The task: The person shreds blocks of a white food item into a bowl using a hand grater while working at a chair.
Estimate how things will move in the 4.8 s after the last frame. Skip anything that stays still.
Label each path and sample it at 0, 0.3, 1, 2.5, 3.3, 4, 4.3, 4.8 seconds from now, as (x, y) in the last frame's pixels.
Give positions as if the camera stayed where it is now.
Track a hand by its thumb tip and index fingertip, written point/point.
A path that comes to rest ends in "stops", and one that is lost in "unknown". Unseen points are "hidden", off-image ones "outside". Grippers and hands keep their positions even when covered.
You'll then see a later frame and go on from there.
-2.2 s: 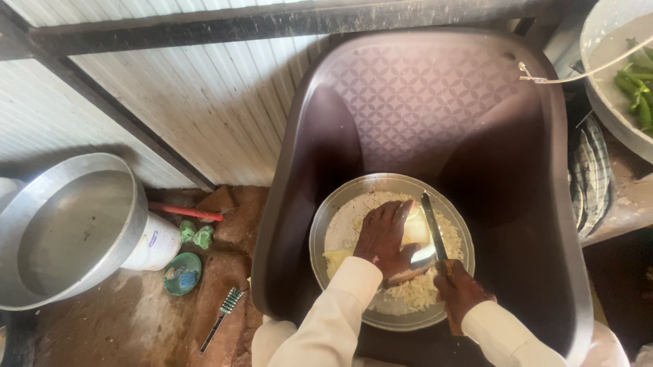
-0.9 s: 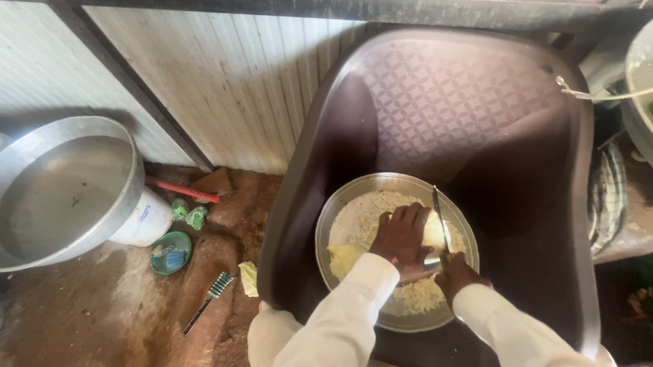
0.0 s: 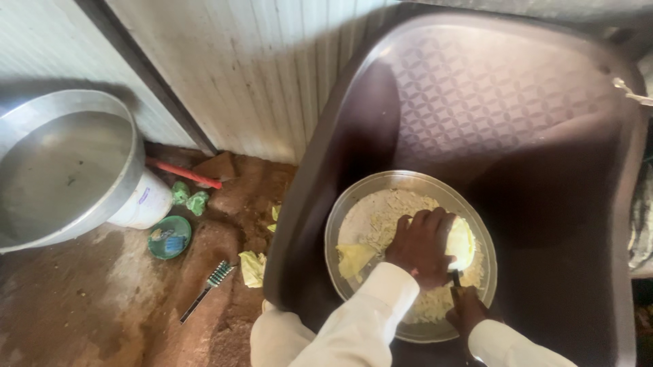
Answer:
kitchen knife with wooden handle: (456, 279) (458, 280) (443, 294) (442, 274) (458, 278) (450, 278) (437, 279) (443, 285)
large pale cabbage chunk: (451, 242) (448, 240) (466, 251) (450, 228) (410, 228) (432, 231) (423, 232) (423, 232)
smaller white cabbage slice: hidden (485, 238) (485, 238) (485, 238) (485, 238) (485, 238) (485, 238) (493, 227)
left hand: (453, 263)/(448, 213) (456, 262)/(450, 213) (457, 271)/(455, 220) (429, 242)/(421, 189) (397, 240)/(388, 191) (420, 255)/(413, 201) (498, 253)/(500, 209) (487, 241)/(482, 232)
right hand: (451, 312)/(460, 295) (465, 297)/(457, 299) (447, 315)/(450, 319) (433, 310)/(436, 320) (460, 324)/(468, 310) (449, 322)/(459, 303) (440, 305)/(443, 304) (424, 305)/(427, 300)

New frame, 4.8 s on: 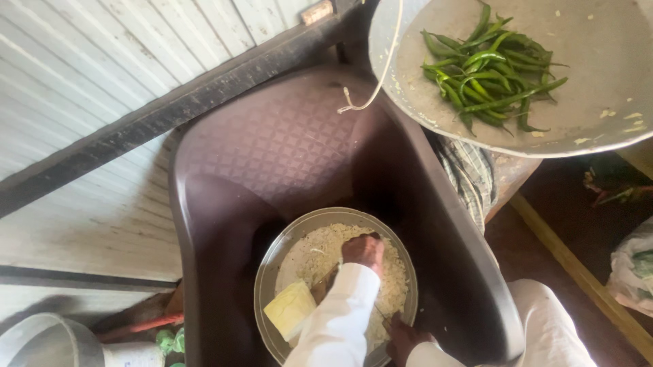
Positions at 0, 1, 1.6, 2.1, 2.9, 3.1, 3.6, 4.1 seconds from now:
kitchen knife with wooden handle: (391, 302) (402, 309) (406, 301) (390, 297) (388, 292) (394, 290) (393, 287) (396, 298)
smaller white cabbage slice: (373, 241) (319, 271) (340, 291) (341, 293) (343, 287) (349, 290) stops
left hand: (376, 256)/(373, 248) (314, 273)/(310, 263) (341, 293)/(336, 309) (350, 303)/(320, 309) (350, 303)/(344, 276) (350, 304)/(341, 261) (352, 300)/(342, 263) (354, 297)/(351, 263)
right hand: (392, 328)/(397, 317) (432, 349)/(429, 329) (426, 344)/(423, 328) (402, 327)/(402, 323) (399, 325)/(395, 316) (410, 326)/(402, 309) (406, 325)/(404, 313) (408, 329)/(406, 337)

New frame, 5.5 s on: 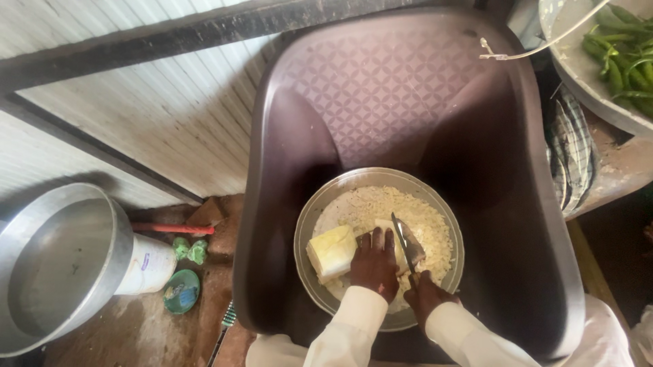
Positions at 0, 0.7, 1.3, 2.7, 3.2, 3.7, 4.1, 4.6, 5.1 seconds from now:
kitchen knife with wooden handle: (407, 256) (409, 259) (404, 255) (397, 256) (396, 264) (395, 257) stops
left hand: (393, 268)/(386, 229) (392, 267)/(383, 229) (393, 270)/(379, 232) (386, 271)/(375, 234) (380, 271)/(376, 236) (375, 268)/(372, 235) (375, 265)/(370, 237) (373, 266)/(368, 237) (369, 262)/(370, 239)

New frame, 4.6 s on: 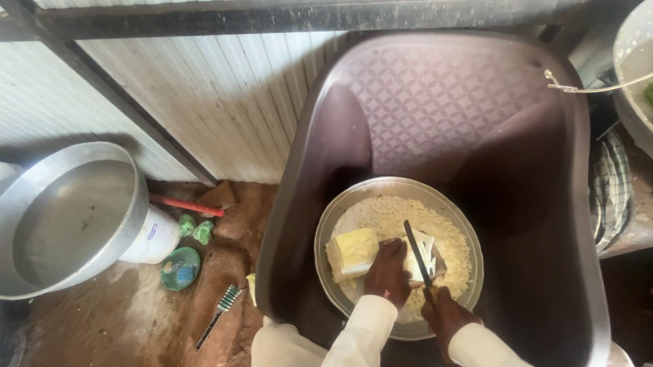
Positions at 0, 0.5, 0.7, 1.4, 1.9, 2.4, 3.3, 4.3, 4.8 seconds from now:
kitchen knife with wooden handle: (421, 265) (423, 264) (418, 271) (416, 268) (416, 265) (417, 274) (413, 266) (414, 271) (408, 266)
left hand: (402, 273)/(402, 243) (401, 268)/(405, 246) (397, 274)/(401, 249) (398, 275)/(400, 246) (395, 268)/(400, 249) (398, 271)/(398, 249) stops
right hand: (427, 308)/(436, 308) (424, 302)/(434, 300) (419, 309)/(430, 302) (420, 311)/(433, 311) (415, 304)/(426, 300) (420, 317)/(433, 307) (415, 307)/(432, 297) (421, 312)/(430, 314) (414, 307)/(427, 299)

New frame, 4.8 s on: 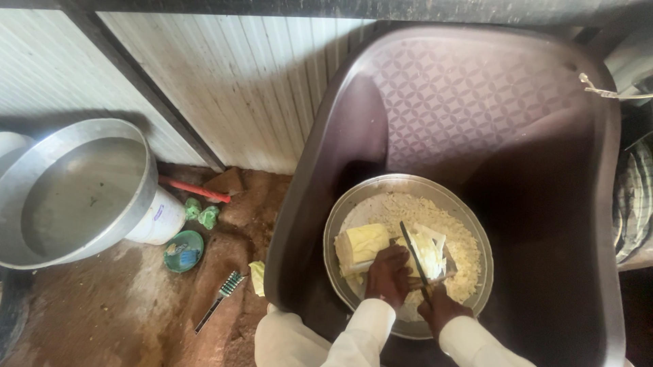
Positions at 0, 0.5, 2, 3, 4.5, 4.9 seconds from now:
kitchen knife with wooden handle: (417, 265) (420, 272) (420, 270) (414, 266) (462, 305) (466, 318)
smaller white cabbage slice: (426, 253) (425, 252) (424, 253) (423, 251) (438, 259) (446, 259)
left hand: (405, 263)/(407, 251) (404, 264)/(405, 252) (398, 266)/(404, 258) (401, 271)/(406, 259) (403, 252)/(452, 210) (421, 251)/(464, 231)
right hand: (421, 306)/(434, 299) (426, 314)/(439, 309) (427, 316)/(438, 313) (418, 307)/(432, 296) (479, 354)/(488, 338) (463, 353)/(472, 342)

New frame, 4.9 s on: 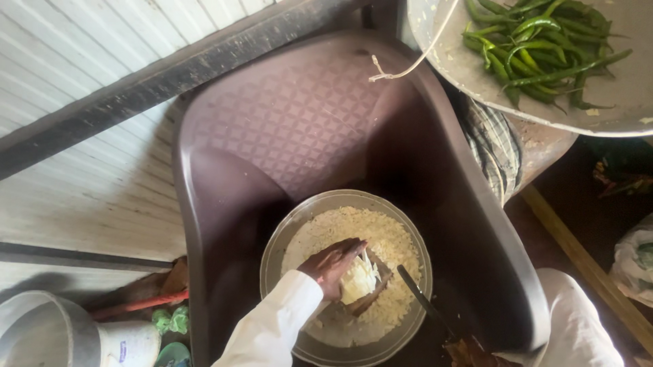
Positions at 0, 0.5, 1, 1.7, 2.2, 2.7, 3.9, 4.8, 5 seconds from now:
kitchen knife with wooden handle: (426, 304) (417, 305) (422, 307) (425, 312) (420, 301) (396, 279) (384, 271) stops
left hand: (332, 284)/(363, 242) (336, 268)/(354, 250) (332, 283)/(365, 253) (330, 284)/(372, 262) (344, 292)/(354, 249) (362, 286)/(347, 244) (379, 285)/(346, 248) (363, 289)/(346, 252) (363, 293)/(347, 254)
right hand: (436, 341)/(443, 323) (439, 338)/(445, 322) (442, 339)/(448, 324) (445, 336)/(449, 323) (441, 331)/(444, 320) (410, 315)/(407, 305) (396, 310)/(400, 308) (393, 311)/(403, 311) (396, 303)/(407, 307)

